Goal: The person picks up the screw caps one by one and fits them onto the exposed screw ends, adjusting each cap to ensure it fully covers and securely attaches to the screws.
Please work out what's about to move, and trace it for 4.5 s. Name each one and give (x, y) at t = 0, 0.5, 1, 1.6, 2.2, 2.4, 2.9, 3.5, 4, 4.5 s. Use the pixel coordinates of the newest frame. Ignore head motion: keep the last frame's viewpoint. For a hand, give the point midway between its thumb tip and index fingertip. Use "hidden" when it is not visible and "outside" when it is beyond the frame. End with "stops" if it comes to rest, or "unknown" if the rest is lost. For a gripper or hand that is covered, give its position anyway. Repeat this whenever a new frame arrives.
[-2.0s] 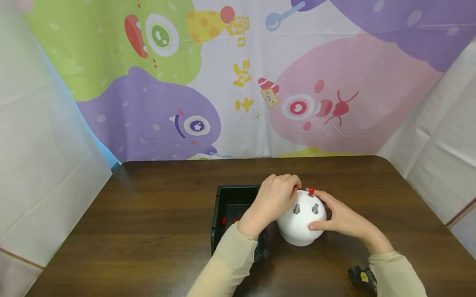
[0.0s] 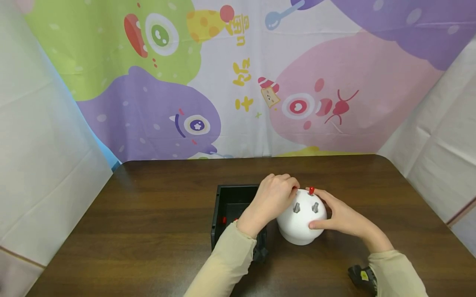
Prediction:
left hand: (291, 187) (292, 188) (292, 189) (289, 188) (279, 189) (274, 191) (262, 193) (249, 204) (242, 212) (241, 223)

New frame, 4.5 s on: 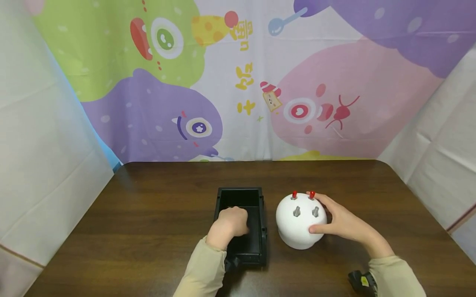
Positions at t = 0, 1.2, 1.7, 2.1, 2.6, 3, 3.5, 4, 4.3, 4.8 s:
red screw cap: hidden hidden hidden hidden hidden hidden (263, 209) (273, 207) (279, 206) (289, 207)
left hand: (242, 225) (240, 223) (242, 221) (245, 210) (248, 207) (253, 207) (257, 204) (265, 202) (273, 201) (283, 201)

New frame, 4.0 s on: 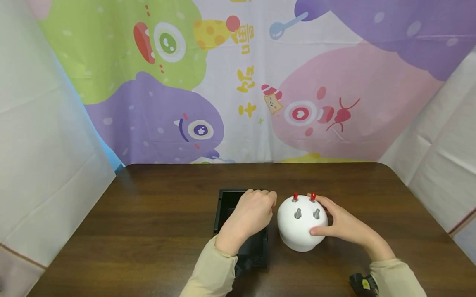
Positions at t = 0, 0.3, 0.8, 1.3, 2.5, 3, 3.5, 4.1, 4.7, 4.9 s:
red screw cap: (274, 209) (280, 208) (290, 208) (295, 207) (308, 205) (313, 206) (316, 208) (317, 208) (320, 208) hidden
left hand: (267, 204) (274, 203) (284, 203) (287, 201) (301, 200) (303, 200) (306, 201) (308, 201) (312, 202) (312, 202)

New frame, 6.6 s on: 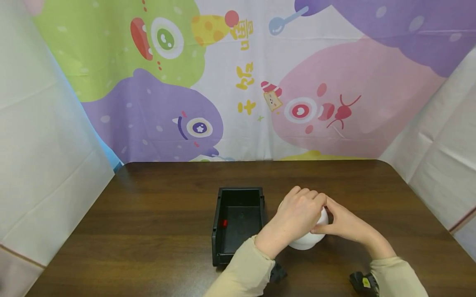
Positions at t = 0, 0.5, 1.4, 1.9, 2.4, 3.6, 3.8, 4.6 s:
left hand: (313, 202) (314, 202) (312, 204) (313, 205) (312, 205) (313, 204) (311, 203) (288, 200)

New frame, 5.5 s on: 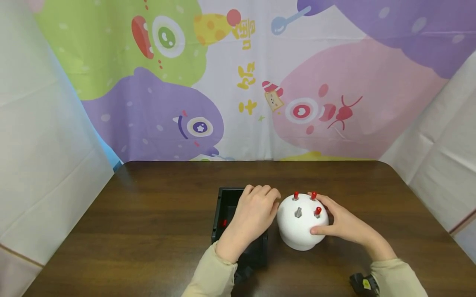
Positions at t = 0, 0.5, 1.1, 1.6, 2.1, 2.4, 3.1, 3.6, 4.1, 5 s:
left hand: (274, 198) (267, 199) (257, 202) (245, 206) (241, 210) (240, 211) (235, 218) (230, 219) stops

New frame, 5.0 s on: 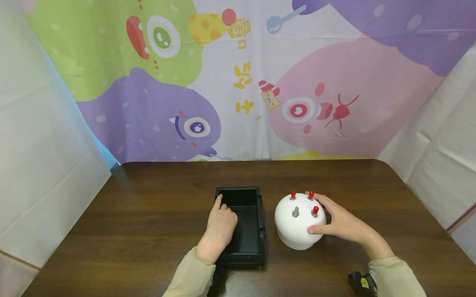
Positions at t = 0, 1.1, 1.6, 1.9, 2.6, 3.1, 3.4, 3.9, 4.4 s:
left hand: (226, 219) (231, 215) (234, 215) (235, 211) (254, 215) (266, 208) (271, 203) (283, 202) (287, 202)

